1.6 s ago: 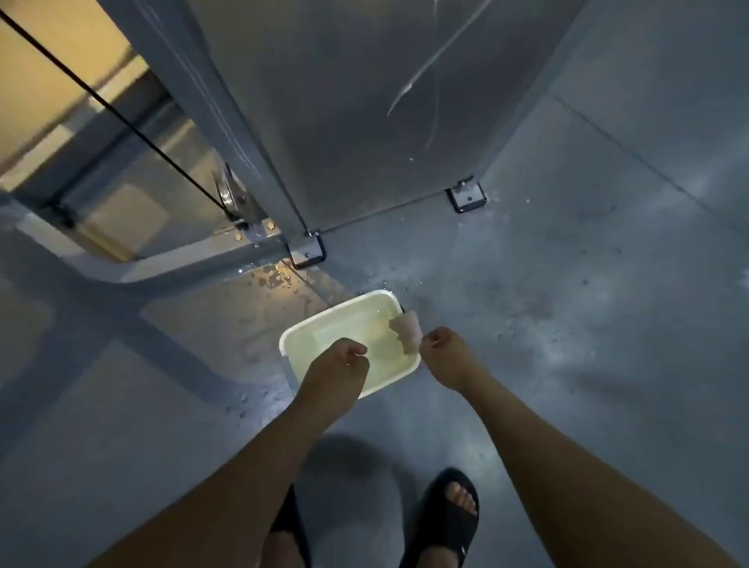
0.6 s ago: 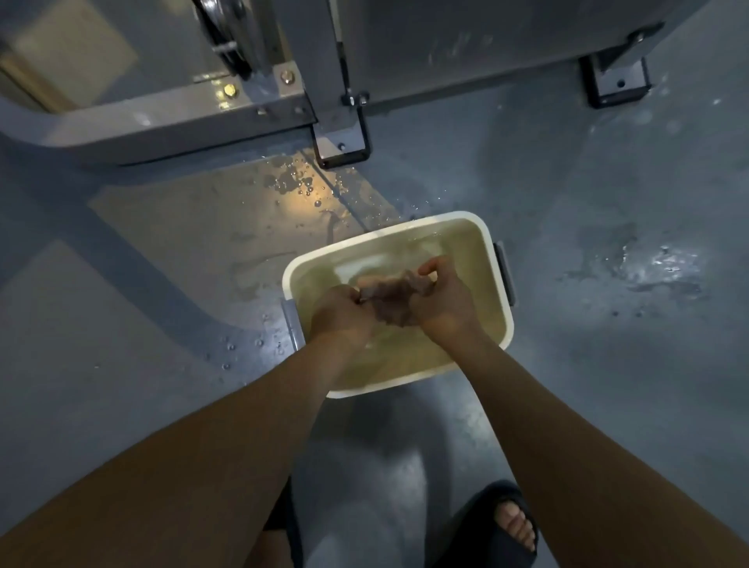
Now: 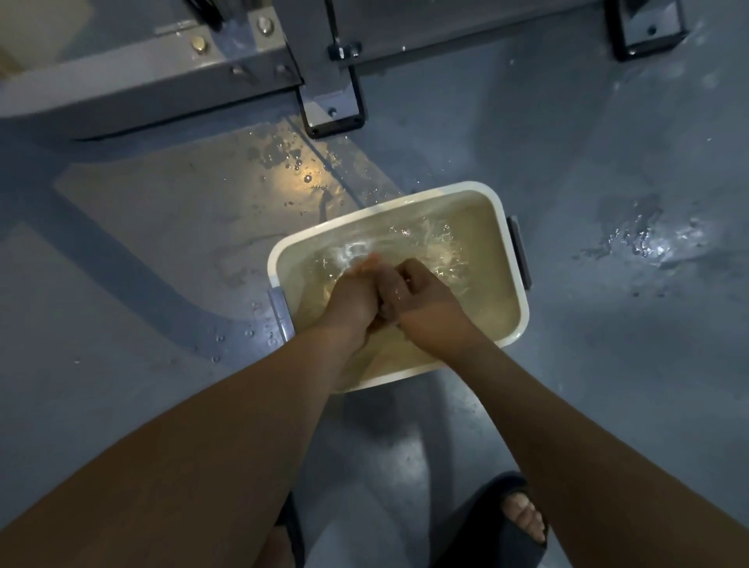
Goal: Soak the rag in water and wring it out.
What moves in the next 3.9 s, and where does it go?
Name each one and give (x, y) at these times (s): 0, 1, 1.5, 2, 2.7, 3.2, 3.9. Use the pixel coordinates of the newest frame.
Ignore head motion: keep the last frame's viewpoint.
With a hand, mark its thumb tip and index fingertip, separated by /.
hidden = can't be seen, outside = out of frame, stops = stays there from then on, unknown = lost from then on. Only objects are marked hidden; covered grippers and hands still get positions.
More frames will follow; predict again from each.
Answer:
small pale gray rag: (384, 293) (379, 301) (391, 330) (397, 330) (400, 302) (388, 319) hidden
left hand: (375, 263)/(394, 274) (371, 313)/(369, 298) (388, 275)/(411, 297) (378, 270)/(379, 301) (392, 267)/(397, 281) (400, 404)/(380, 360) (388, 307)/(389, 310)
right hand: (382, 267)/(386, 290) (391, 281)/(400, 289) (441, 282)/(423, 285) (457, 311)/(439, 313) (378, 330)/(393, 294) (402, 323)/(397, 295) (429, 364)/(439, 333)

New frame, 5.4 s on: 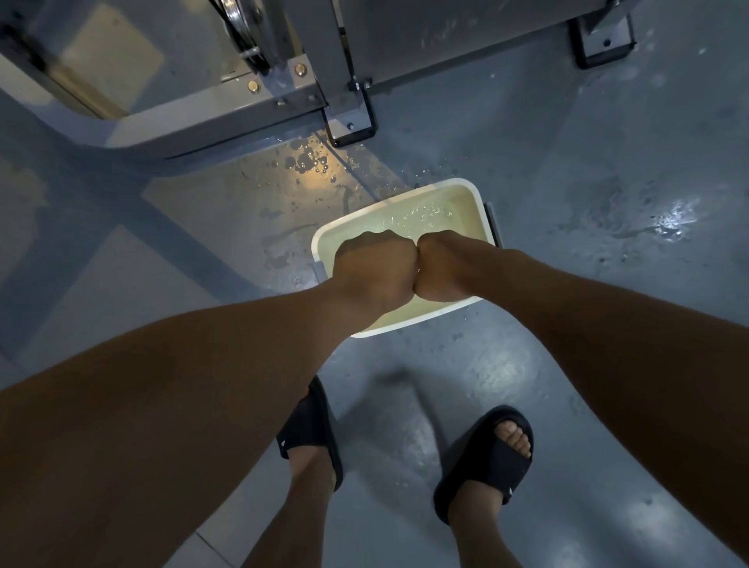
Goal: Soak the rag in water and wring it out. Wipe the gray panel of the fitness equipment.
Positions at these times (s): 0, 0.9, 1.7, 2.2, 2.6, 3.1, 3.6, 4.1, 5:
small pale gray rag: (417, 271) (406, 271) (406, 279) (406, 285) hidden hidden hidden hidden hidden
left hand: (401, 272)/(399, 273) (419, 331)/(395, 301) (383, 277)/(383, 281) (415, 314)/(368, 281) unknown
right hand: (424, 275)/(431, 276) (408, 289)/(403, 248) (427, 279)/(433, 286) (437, 281)/(422, 265) unknown

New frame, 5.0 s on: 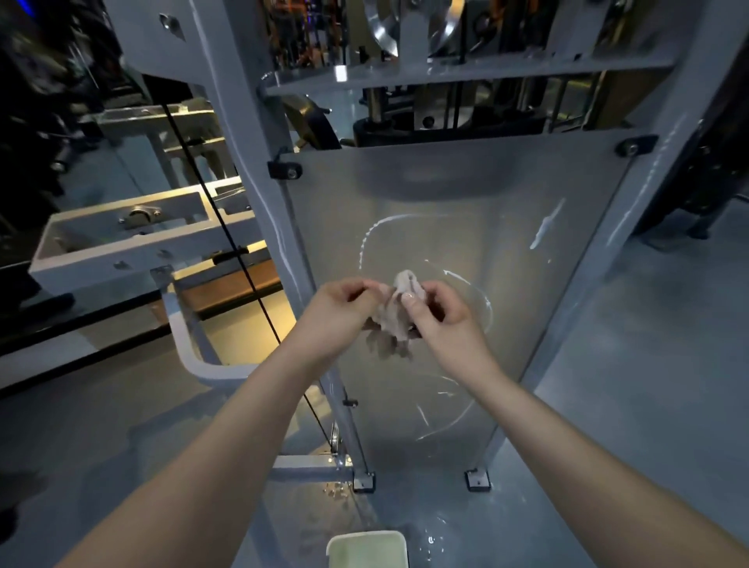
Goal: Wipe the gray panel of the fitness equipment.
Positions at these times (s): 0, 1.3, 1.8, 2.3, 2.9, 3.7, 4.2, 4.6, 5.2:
small pale gray rag: (396, 314) (567, 204) (551, 211) (541, 226) (566, 202) (552, 216) (552, 217) (566, 207) (553, 231)
left hand: (384, 289)/(396, 298) (432, 173)/(460, 123) (435, 171)/(463, 125) stops
right hand: (405, 296)/(408, 299) (567, 211)/(575, 195) (552, 216)/(546, 212) (540, 241)/(556, 207) (572, 215)/(579, 186) (544, 224)/(556, 202) (563, 219)/(552, 208) (585, 208)/(576, 193) (568, 231)/(559, 217)

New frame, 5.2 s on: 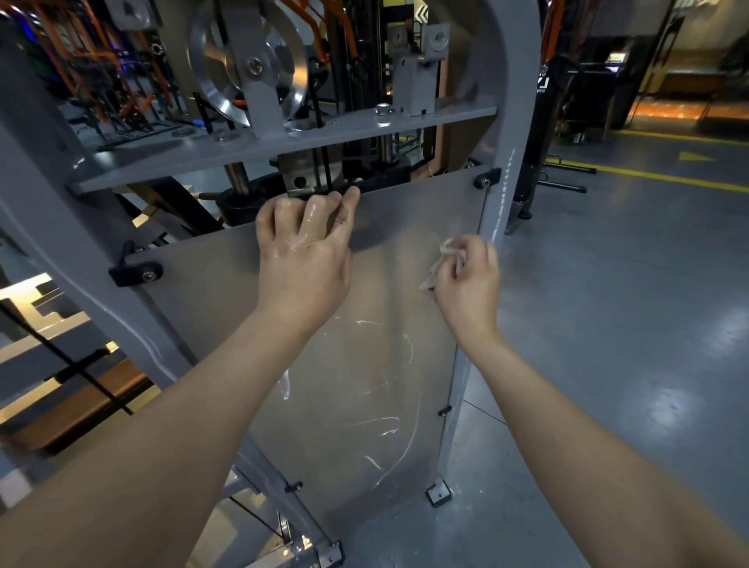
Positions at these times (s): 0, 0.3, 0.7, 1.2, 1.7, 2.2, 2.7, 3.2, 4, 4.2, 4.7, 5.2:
small pale gray rag: (446, 262) (442, 283) (439, 284) (432, 266) (424, 296) (419, 313) (435, 266) (438, 270) (446, 240) (423, 305) (456, 278) (428, 269)
right hand: (458, 260)/(447, 250) (451, 277)/(443, 270) (457, 277)/(449, 271) (449, 265)/(439, 263) (434, 294)/(422, 290) (428, 310)/(418, 303) (454, 250)/(456, 236) (429, 280)/(443, 259) (464, 253)/(454, 237) (443, 307)/(427, 298) (471, 291)/(460, 281) (446, 274)/(433, 258)

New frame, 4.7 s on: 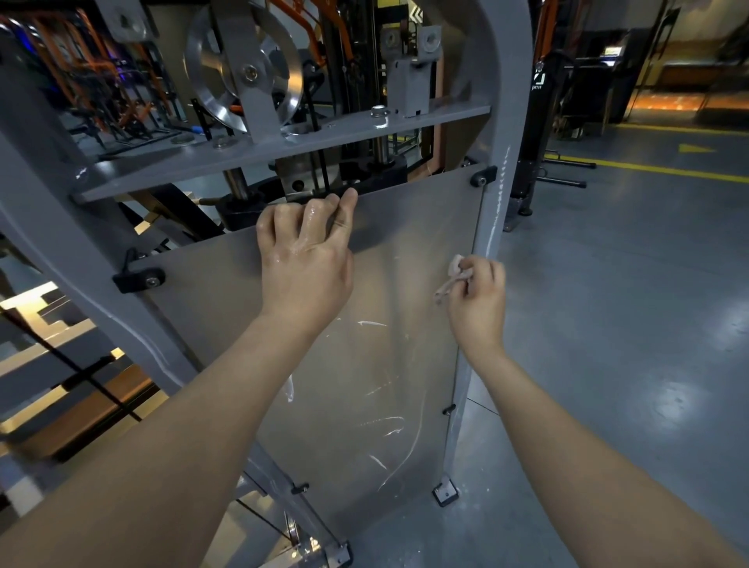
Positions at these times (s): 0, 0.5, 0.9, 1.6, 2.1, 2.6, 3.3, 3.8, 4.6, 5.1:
small pale gray rag: (455, 276) (427, 268) (410, 255) (418, 215) (366, 245) (359, 288) (394, 273) (376, 297) (413, 271) (410, 262)
left hand: (328, 236)/(338, 188) (329, 235)/(339, 187) (327, 240)/(339, 189) (273, 258)/(257, 198) (269, 269)/(256, 200) (258, 289)/(225, 228) (265, 291)/(226, 231) stops
right hand: (471, 289)/(459, 279) (445, 273)/(432, 257) (427, 260)/(417, 237) (438, 231)/(428, 202) (382, 255)/(369, 231) (375, 295)/(358, 278) (406, 277)/(400, 259) (394, 293)/(390, 296) (431, 269)/(437, 245) (412, 264)/(419, 248)

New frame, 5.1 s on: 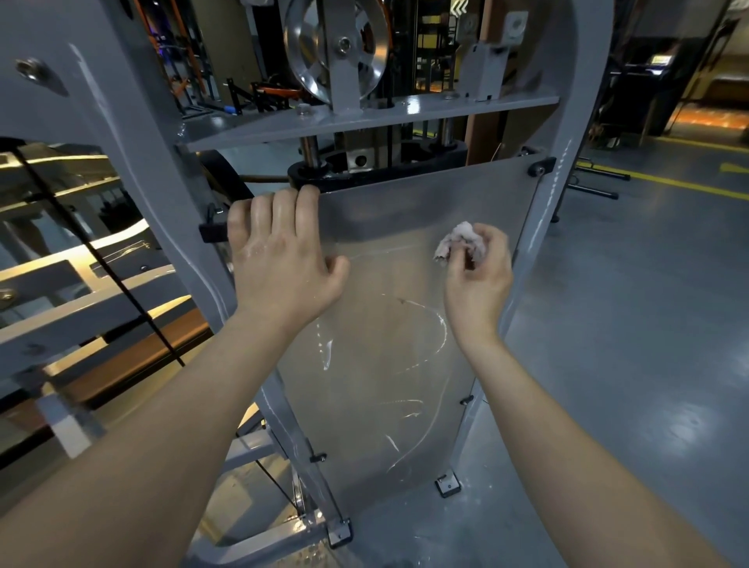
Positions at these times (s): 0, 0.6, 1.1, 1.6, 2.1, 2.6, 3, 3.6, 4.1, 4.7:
small pale gray rag: (461, 244) (397, 276) (423, 250) (418, 247) (365, 285) (422, 249) (375, 256) (371, 264) (366, 275) (364, 254)
left hand: (329, 254)/(300, 196) (330, 254)/(300, 197) (331, 254)/(300, 197) (324, 254)/(301, 195) (279, 257)/(280, 185) (290, 259)/(282, 186) (293, 256)/(282, 184) (291, 252)/(281, 184) stops
right hand: (464, 246)/(472, 232) (408, 286)/(404, 267) (435, 256)/(431, 250) (423, 255)/(418, 245) (372, 295)/(363, 280) (428, 259)/(422, 254) (387, 253)/(384, 248) (382, 261)/(374, 247) (374, 280)/(367, 264) (373, 258)/(362, 242)

